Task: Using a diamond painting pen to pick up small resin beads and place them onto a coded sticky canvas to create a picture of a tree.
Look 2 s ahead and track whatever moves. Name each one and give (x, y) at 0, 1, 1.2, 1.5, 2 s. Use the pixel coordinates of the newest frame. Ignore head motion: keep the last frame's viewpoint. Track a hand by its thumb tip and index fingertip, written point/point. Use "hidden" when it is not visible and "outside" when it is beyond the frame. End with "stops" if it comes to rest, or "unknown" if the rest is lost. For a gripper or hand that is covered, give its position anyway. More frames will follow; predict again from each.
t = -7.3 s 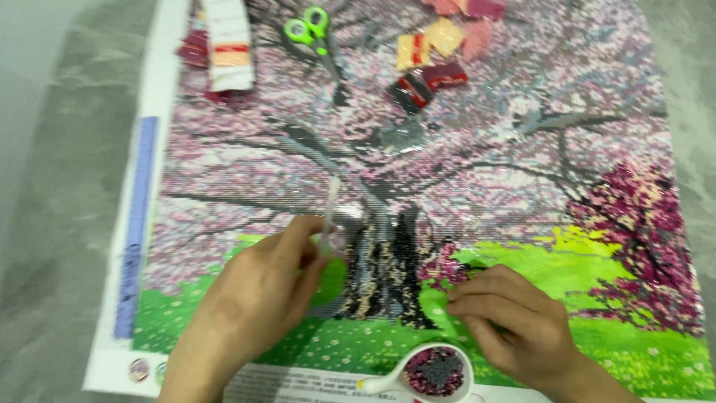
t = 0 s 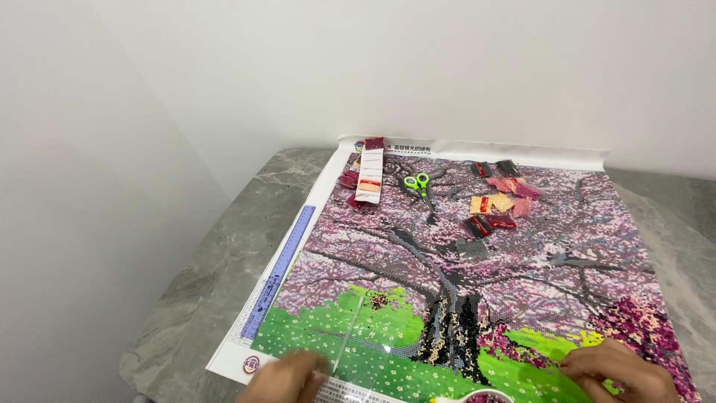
translucent white diamond painting pen: (348, 334) (473, 354) (471, 357) (471, 364) (477, 356)
left hand: (323, 377)/(328, 374) (493, 346)/(497, 350) (500, 344)/(496, 355) (497, 350)/(493, 364) (492, 352)/(497, 356)
right hand: (576, 373)/(561, 363) (531, 387)/(542, 376) (532, 389)/(548, 382) (528, 387)/(546, 384) (546, 383)/(559, 380)

